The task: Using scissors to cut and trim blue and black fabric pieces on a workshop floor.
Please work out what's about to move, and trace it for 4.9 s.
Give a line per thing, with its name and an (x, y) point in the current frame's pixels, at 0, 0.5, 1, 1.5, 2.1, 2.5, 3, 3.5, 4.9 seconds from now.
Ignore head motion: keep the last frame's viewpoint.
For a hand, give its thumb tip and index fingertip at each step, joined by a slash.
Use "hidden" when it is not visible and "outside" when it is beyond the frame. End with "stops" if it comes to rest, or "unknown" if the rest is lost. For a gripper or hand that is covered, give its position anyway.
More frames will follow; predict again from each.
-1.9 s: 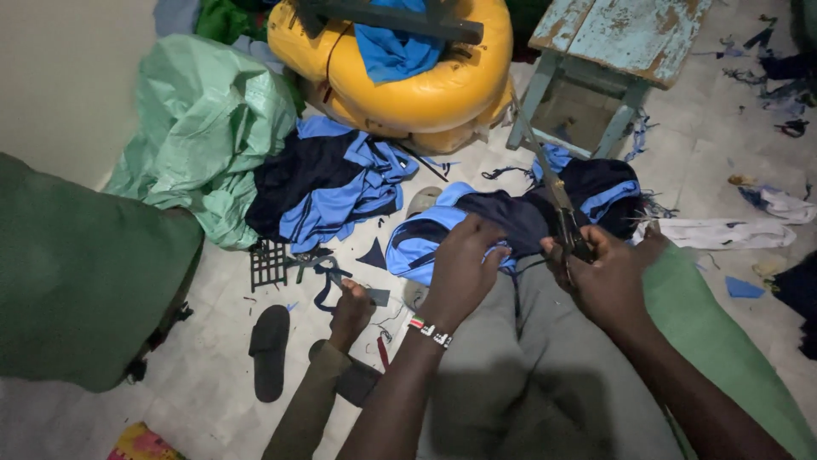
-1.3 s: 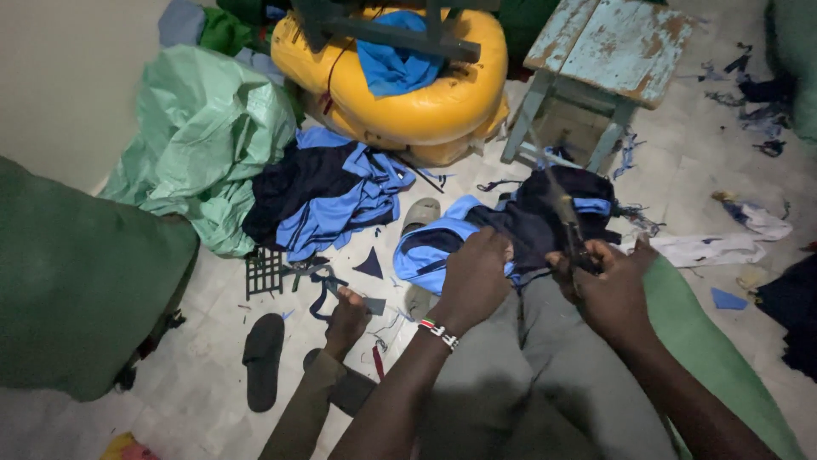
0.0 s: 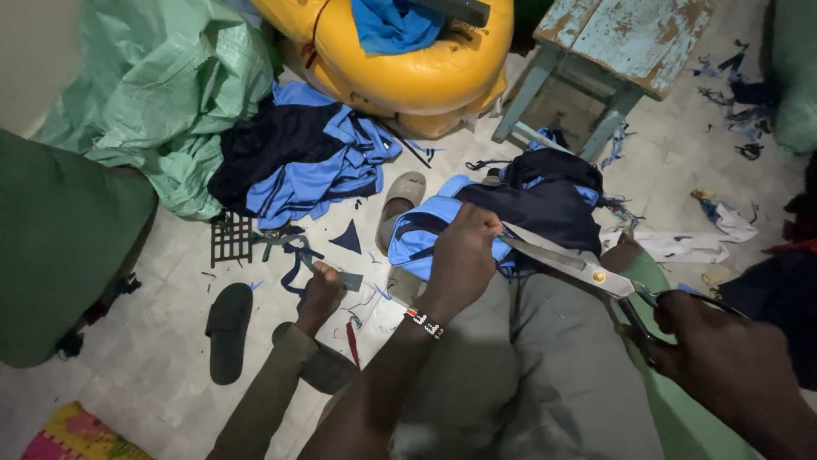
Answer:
large metal scissors with black handles: (599, 276) (592, 270) (589, 268) (594, 276) (597, 276) (587, 269) (574, 258) (564, 253) (505, 206)
left hand: (494, 222)/(498, 231) (493, 229)/(498, 232) (493, 229)/(498, 232) (470, 220)/(480, 219) (487, 240)/(499, 231) (484, 219)/(485, 226) (488, 224)/(489, 221) (475, 241)/(488, 223) (420, 292)/(430, 283)
right hand: (641, 342)/(675, 332) (664, 336)/(664, 307) (659, 333)/(660, 301) (620, 339)/(670, 341) (624, 340)/(669, 336) (612, 334)/(656, 315) (622, 316)/(645, 287) (648, 301)/(638, 273) (537, 257)/(544, 254)

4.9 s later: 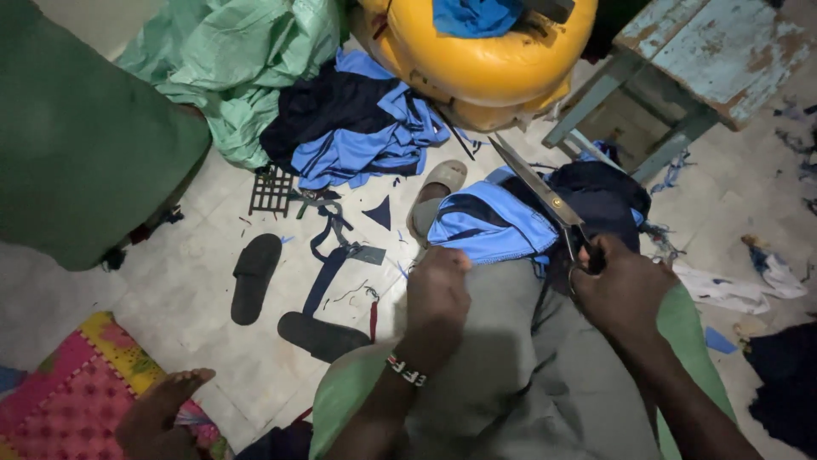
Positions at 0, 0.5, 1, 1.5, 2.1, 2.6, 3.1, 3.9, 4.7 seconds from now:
large metal scissors with black handles: (555, 204) (554, 205) (561, 204) (561, 207) (478, 207) (511, 242) (549, 239) (482, 224) (528, 165)
left hand: (457, 269)/(468, 262) (381, 273)/(392, 280) (463, 237)/(465, 230) (410, 263)/(399, 252) (470, 243)/(445, 220) (469, 266)/(456, 230) (452, 255)/(459, 259) (455, 233)/(462, 226) (439, 199)/(446, 183)
right hand: (577, 260)/(585, 259) (576, 258)/(584, 258) (585, 260)/(596, 265) (584, 260)/(593, 265) (499, 273)/(503, 259) (503, 299)/(519, 311) (585, 312)/(604, 284) (512, 288)/(514, 261) (518, 207)/(529, 219)

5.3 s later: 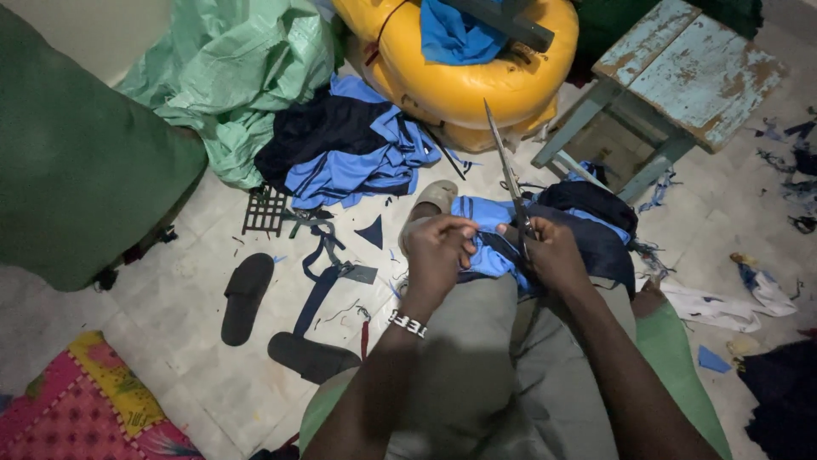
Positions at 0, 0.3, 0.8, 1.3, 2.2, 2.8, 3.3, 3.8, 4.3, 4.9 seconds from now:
large metal scissors with black handles: (516, 195) (516, 197) (517, 196) (568, 264) (556, 246) (526, 237) stops
left hand: (469, 227)/(476, 223) (461, 237)/(472, 223) (473, 232)/(472, 229) (459, 226)/(461, 227) (435, 237)/(443, 234) (416, 278)/(439, 253) (395, 298)/(408, 290) (469, 305)/(486, 302) (414, 282)/(427, 271) (468, 271)/(463, 256)
right hand: (495, 230)/(517, 245) (498, 229)/(517, 243) (498, 233)/(515, 244) (623, 334)/(631, 316) (619, 312)/(615, 291) (549, 285)/(566, 287) (549, 289)/(569, 283) (531, 286)/(564, 295) (537, 292)/(567, 286) (556, 293)/(568, 289)

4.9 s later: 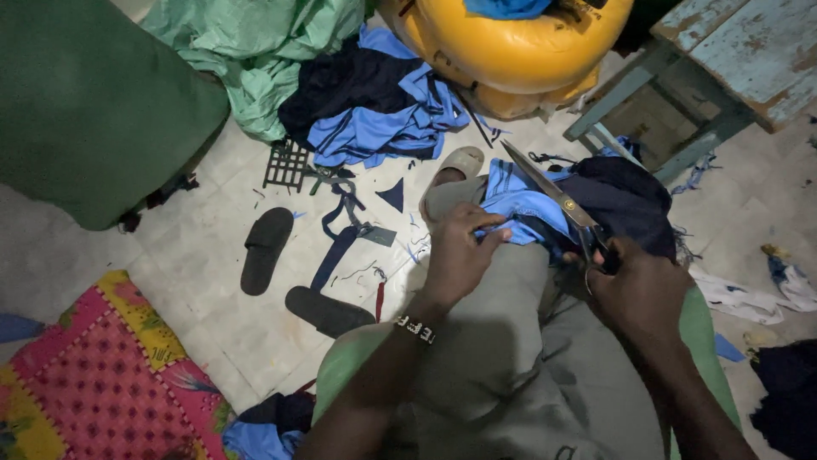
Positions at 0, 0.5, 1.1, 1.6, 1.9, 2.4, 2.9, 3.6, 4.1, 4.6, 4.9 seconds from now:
large metal scissors with black handles: (571, 207) (568, 206) (608, 203) (695, 207) (661, 198) (645, 200) (632, 195) (642, 201) (632, 162) (762, 186) (719, 208)
light blue and navy garment: (562, 215) (559, 211) (556, 215) (570, 224) (546, 218) (552, 220) (555, 219) (546, 221) (551, 202) (596, 200) (597, 224)
left hand: (510, 230)/(505, 215) (471, 223)/(473, 217) (429, 200)/(435, 204) (473, 238)/(475, 238) (416, 224)/(429, 214) (564, 235)/(558, 177) (533, 212)/(533, 206) (574, 278)/(569, 276) (583, 262)/(593, 257) (503, 172)/(503, 173) (511, 183)/(505, 184)
right hand: (596, 261)/(608, 259) (591, 265)/(600, 265) (591, 245)/(616, 270) (647, 234)/(659, 254) (624, 238)/(631, 258) (619, 243)/(629, 262) (616, 245)/(628, 263) (616, 252)/(632, 268) (626, 237)/(646, 227) (697, 238)/(710, 244) (667, 261)/(676, 260)

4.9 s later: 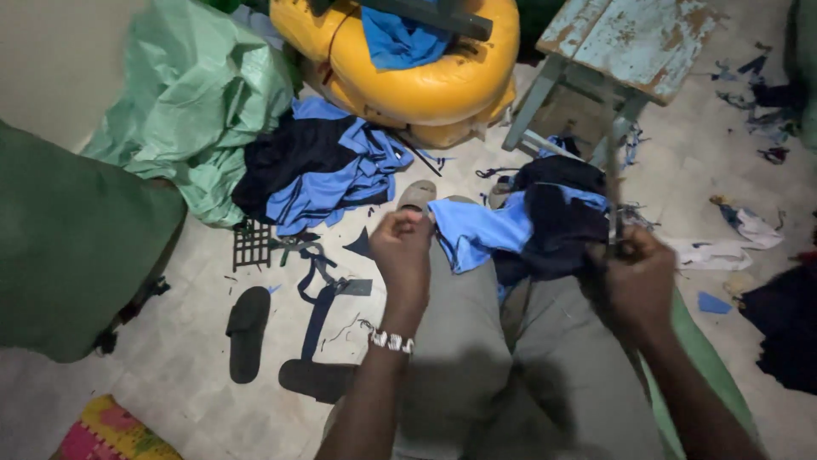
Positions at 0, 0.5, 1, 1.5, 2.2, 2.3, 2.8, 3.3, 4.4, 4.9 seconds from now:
large metal scissors with black handles: (613, 192) (592, 189) (576, 198) (559, 203) (537, 190) (547, 190) (545, 256) (548, 254) (524, 251) (494, 204)
light blue and navy garment: (526, 230) (520, 236) (518, 234) (498, 232) (488, 231) stops
left hand: (429, 218)/(423, 221) (453, 215)/(454, 213) (493, 261)/(493, 237) (459, 237)/(469, 238) (417, 242)/(429, 248) (417, 242)/(427, 248) (417, 240)/(425, 248) (416, 237)/(426, 243) (416, 234)/(422, 237) (395, 237)/(378, 211)
right hand: (588, 249)/(595, 246) (559, 246)/(576, 258) (554, 244)/(567, 253) (541, 241)/(555, 250) (530, 243)/(553, 254) (543, 255)/(577, 241) (579, 321)/(622, 296) (603, 314)/(624, 297) (604, 293)/(598, 278) (528, 262)/(539, 244)

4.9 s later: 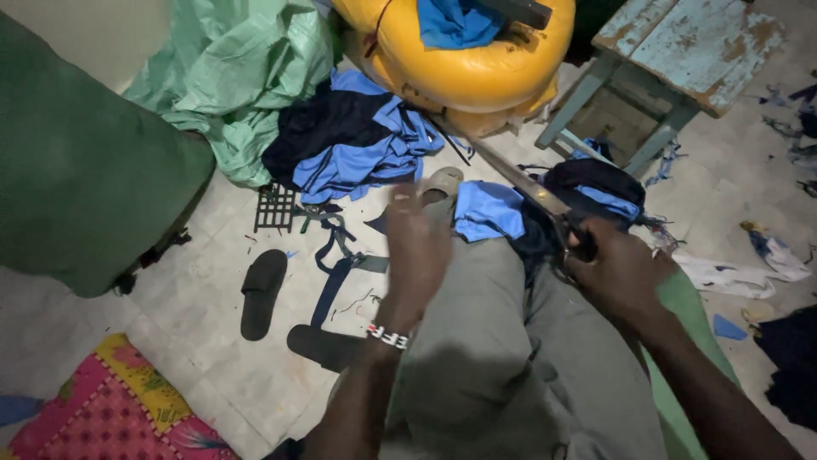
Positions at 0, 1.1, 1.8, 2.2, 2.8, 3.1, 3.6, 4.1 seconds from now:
large metal scissors with black handles: (541, 195) (576, 172) (646, 260) (640, 261) (638, 256) (645, 221) (588, 186) (623, 181)
light blue and navy garment: (527, 220) (544, 209) (557, 214) (557, 220) (554, 216) (551, 216) (548, 216) (559, 211)
left hand: (442, 213)/(430, 184) (563, 205)/(568, 207) (550, 203)/(551, 202) (550, 200)/(553, 202) (552, 207)/(551, 204) (425, 245)/(418, 211) (496, 188)/(482, 219) (527, 170)/(525, 177)
right hand: (567, 258)/(581, 241) (563, 217)/(581, 223) (680, 326)/(694, 311) (678, 333)/(699, 319) (692, 331)/(699, 307) (665, 294)/(684, 266) (593, 247)/(607, 240) (603, 237)/(623, 243)

